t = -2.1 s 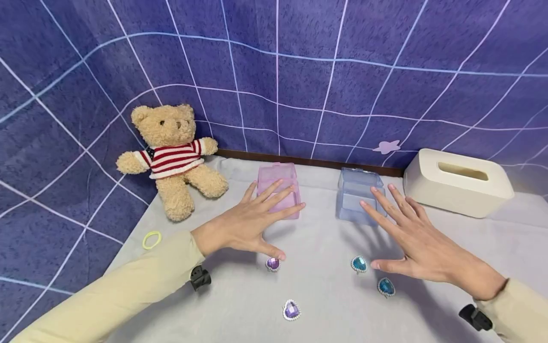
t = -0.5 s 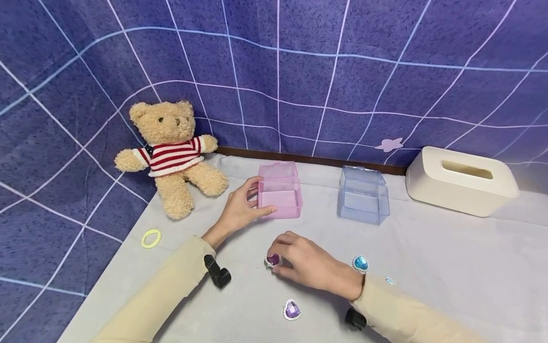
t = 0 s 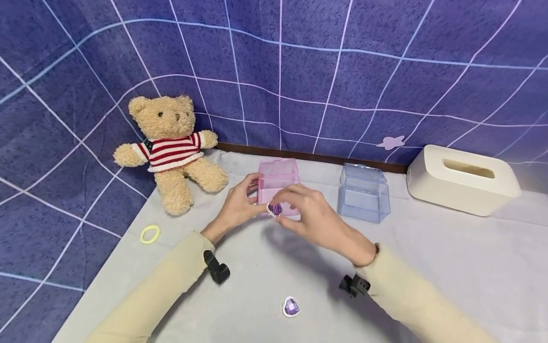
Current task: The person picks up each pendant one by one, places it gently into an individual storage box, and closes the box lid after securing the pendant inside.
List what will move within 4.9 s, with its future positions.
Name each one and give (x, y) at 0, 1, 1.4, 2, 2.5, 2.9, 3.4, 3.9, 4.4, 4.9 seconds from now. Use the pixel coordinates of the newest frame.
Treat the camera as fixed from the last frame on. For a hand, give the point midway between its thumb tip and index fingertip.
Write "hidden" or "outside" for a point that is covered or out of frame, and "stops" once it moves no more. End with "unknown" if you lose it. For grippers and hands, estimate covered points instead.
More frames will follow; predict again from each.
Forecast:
purple heart pendant: (275, 209) (268, 194) stops
purple heart pendant: (291, 307) (291, 307) (291, 307) (291, 307) (291, 307) (291, 307) (288, 308) (289, 303) (290, 262) (288, 200)
right hand: (267, 212) (260, 196) (264, 200) (270, 198) (291, 243) (284, 303) (283, 308) (283, 307) (284, 266) (283, 202)

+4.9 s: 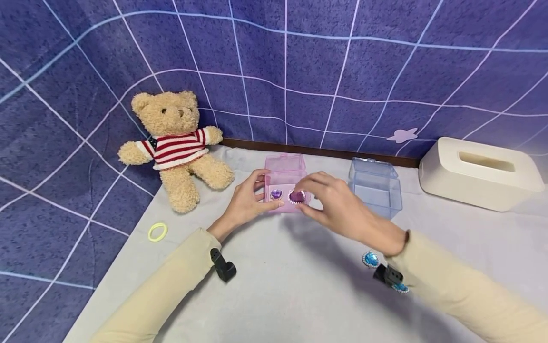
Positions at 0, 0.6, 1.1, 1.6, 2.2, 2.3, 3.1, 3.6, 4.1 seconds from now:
purple heart pendant: (296, 197) (291, 183) (291, 193) stops
left hand: (271, 188) (271, 187) (270, 188) (270, 188) (269, 184) (269, 182) (363, 183) (363, 188) (364, 192)
right hand: (290, 200) (286, 186) (286, 196) (289, 197) (301, 190) (318, 196) (362, 257) (365, 263) (369, 261)

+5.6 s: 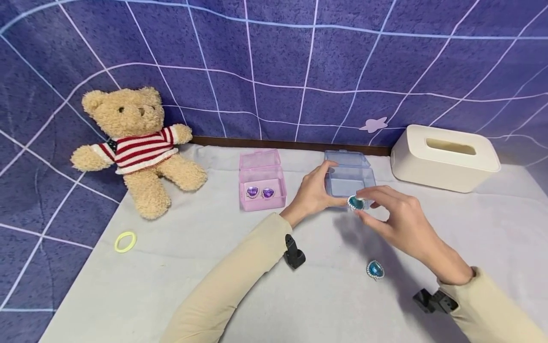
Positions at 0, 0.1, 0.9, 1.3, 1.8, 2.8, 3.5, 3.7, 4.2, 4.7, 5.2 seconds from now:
blue heart pendant: (355, 202) (354, 197) (340, 177) (337, 184) stops
blue heart pendant: (375, 270) (375, 270) (375, 270) (375, 270) (375, 270) (375, 270) (375, 270) (374, 270) (375, 264) (376, 222) (362, 186)
right hand: (352, 206) (351, 199) (336, 180) (331, 185) (331, 188) (355, 207) (366, 272) (365, 272) (365, 265) (370, 224) (358, 190)

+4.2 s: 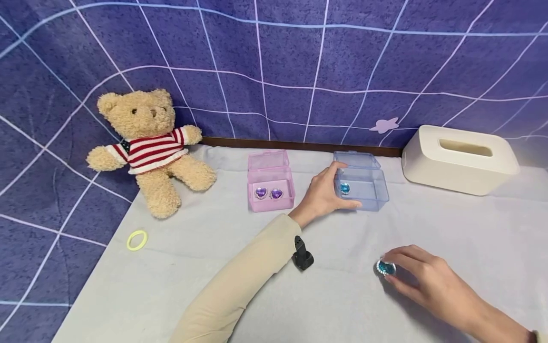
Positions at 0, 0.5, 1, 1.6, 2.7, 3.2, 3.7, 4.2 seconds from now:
blue heart pendant: (386, 267) (387, 224) (372, 187) (360, 188) stops
right hand: (376, 268) (381, 227) (368, 191) (356, 191) (370, 150) (370, 146) (374, 140) (370, 176)

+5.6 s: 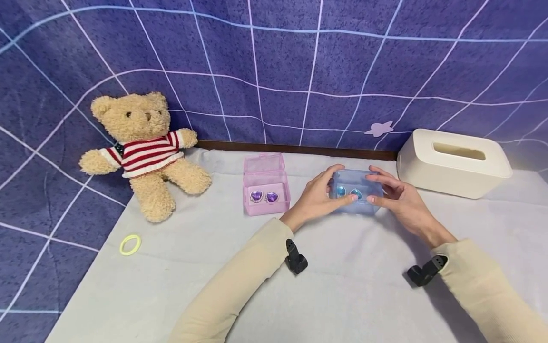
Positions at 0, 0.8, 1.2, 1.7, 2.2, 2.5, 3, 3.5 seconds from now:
left hand: (344, 181) (262, 180) (251, 188) (251, 188) (251, 188) (251, 188) (249, 185) (250, 182)
right hand: (362, 188) (325, 159) (287, 160) (283, 155) (278, 143) (271, 146) (271, 167) (272, 192)

